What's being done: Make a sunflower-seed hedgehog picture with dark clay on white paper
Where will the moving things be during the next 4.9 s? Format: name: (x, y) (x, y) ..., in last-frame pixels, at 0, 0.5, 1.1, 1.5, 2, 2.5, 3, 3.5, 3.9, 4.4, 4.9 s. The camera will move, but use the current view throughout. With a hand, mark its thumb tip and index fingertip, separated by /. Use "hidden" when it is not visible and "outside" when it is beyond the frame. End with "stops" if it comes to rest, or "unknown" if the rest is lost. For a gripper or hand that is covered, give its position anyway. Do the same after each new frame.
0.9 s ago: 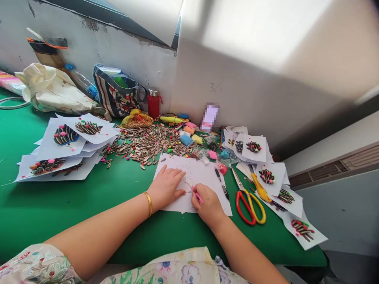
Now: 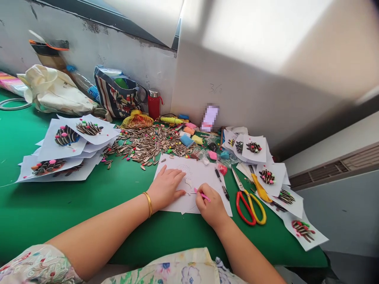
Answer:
pink plastic clay tool: (203, 196) (203, 198) (210, 195) hidden hidden hidden hidden (215, 184) stops
small white paper with hedgehog outline: (191, 180) (191, 180) (191, 180) (190, 180) (189, 184) (189, 181) (187, 176) (183, 176) (185, 176) stops
left hand: (184, 191)/(186, 176) (187, 192)/(189, 188) (185, 186)/(185, 189) (182, 184)/(181, 187) (182, 179)/(179, 182) (186, 169)/(185, 171) (180, 166)/(178, 168) (181, 167)/(179, 170) stops
right hand: (200, 193)/(200, 196) (199, 196)/(198, 199) (213, 191)/(204, 183) (200, 182)/(188, 174) (198, 189)/(193, 186) (195, 191)/(193, 180) (190, 191)/(187, 178) (191, 187)/(182, 178) (191, 188)/(182, 181) stops

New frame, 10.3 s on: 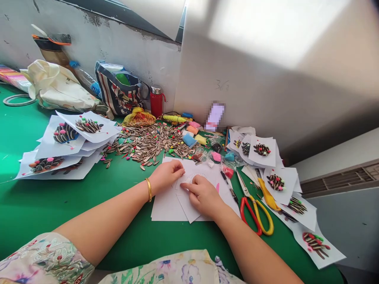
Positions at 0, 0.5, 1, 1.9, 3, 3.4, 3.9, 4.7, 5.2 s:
small clear bag of pale clay: (210, 163) (210, 163) (210, 163) (210, 163) (210, 163) (210, 164) (211, 161) (195, 173) (194, 176)
left hand: (184, 171)/(182, 174) (184, 171)/(182, 174) (184, 171)/(183, 174) (185, 170)/(182, 174) (185, 171)/(183, 174) (186, 170)/(186, 168) (185, 168)/(185, 168) (191, 173)/(191, 173) (190, 178)/(190, 177)
right hand: (192, 191)/(180, 185) (193, 189)/(183, 184) (194, 189)/(184, 183) (196, 188)/(187, 180) (200, 186)/(190, 182) (211, 172)/(208, 166) (213, 170)/(210, 166) (199, 180)/(197, 174) (198, 182)/(196, 177)

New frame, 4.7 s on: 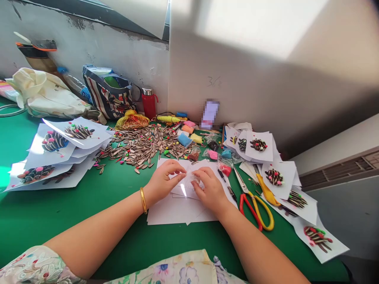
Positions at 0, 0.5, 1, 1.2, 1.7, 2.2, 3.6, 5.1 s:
small clear bag of pale clay: (189, 174) (189, 177) (189, 179) (190, 179) (190, 178) (190, 178) (204, 170) hidden
small clear bag of black clay: (213, 146) (213, 146) (213, 146) (213, 146) (213, 146) (213, 146) (213, 145) (196, 176)
left hand: (185, 174)/(186, 174) (185, 179)/(185, 179) (186, 178)/(191, 181) (189, 182)/(193, 178) (186, 177)/(192, 176) (186, 175)/(190, 174) (183, 180)/(185, 177) (185, 176)/(189, 173)
right hand: (195, 181)/(192, 175) (194, 183)/(191, 178) (194, 181)/(192, 179) (193, 182)/(193, 180) (193, 182)/(192, 178) (192, 183)/(190, 178) (214, 155)/(212, 150) (196, 179)/(193, 174)

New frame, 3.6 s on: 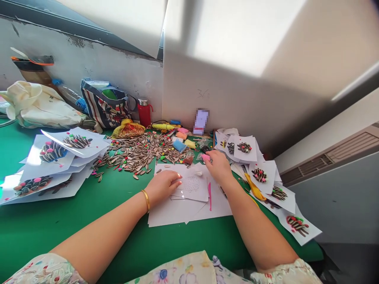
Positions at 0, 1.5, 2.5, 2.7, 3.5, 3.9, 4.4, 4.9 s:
small clear bag of black clay: (205, 150) (193, 177) (193, 179) (193, 179) (197, 174) (200, 170) (196, 171) (196, 172)
left hand: (180, 183)/(182, 181) (182, 179)/(186, 176) (182, 177)/(180, 178) (181, 175)/(183, 174) (179, 170)/(178, 168) (178, 170)/(175, 174) (180, 175)/(177, 180) (180, 178)/(178, 180)
right hand: (207, 158)/(205, 154) (193, 181)/(189, 176) (192, 182)/(190, 179) (193, 181)/(190, 178) (198, 173)/(197, 171) (202, 167)/(200, 167) (198, 170)/(196, 170) (197, 170)/(195, 170)

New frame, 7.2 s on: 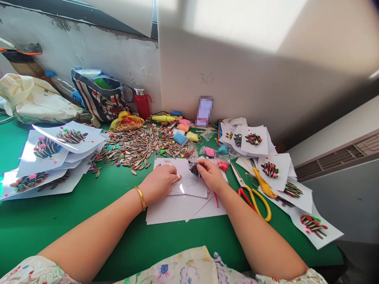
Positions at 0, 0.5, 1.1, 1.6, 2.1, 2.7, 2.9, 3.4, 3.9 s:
small clear bag of black clay: (194, 169) (195, 169) (198, 164) (192, 172) (189, 171) (180, 164) (179, 164) (178, 161) (178, 161)
small clear bag of red clay: (223, 166) (223, 166) (223, 166) (223, 166) (223, 166) (221, 165) (222, 165) (220, 161) (192, 175)
left hand: (178, 179)/(180, 181) (173, 178)/(180, 181) (170, 176)/(181, 175) (180, 173)/(184, 171) (179, 170)/(183, 167) (172, 165)/(174, 159) (171, 166)/(173, 160) (172, 165)/(173, 158) (180, 173)/(182, 169)
right hand: (198, 166)/(196, 165) (198, 166)/(195, 165) (203, 167)/(198, 162) (194, 175)/(188, 170) (192, 175)/(192, 169) (222, 163)/(218, 156) (225, 167)/(222, 163) (219, 163)/(219, 161) (191, 179)/(188, 173)

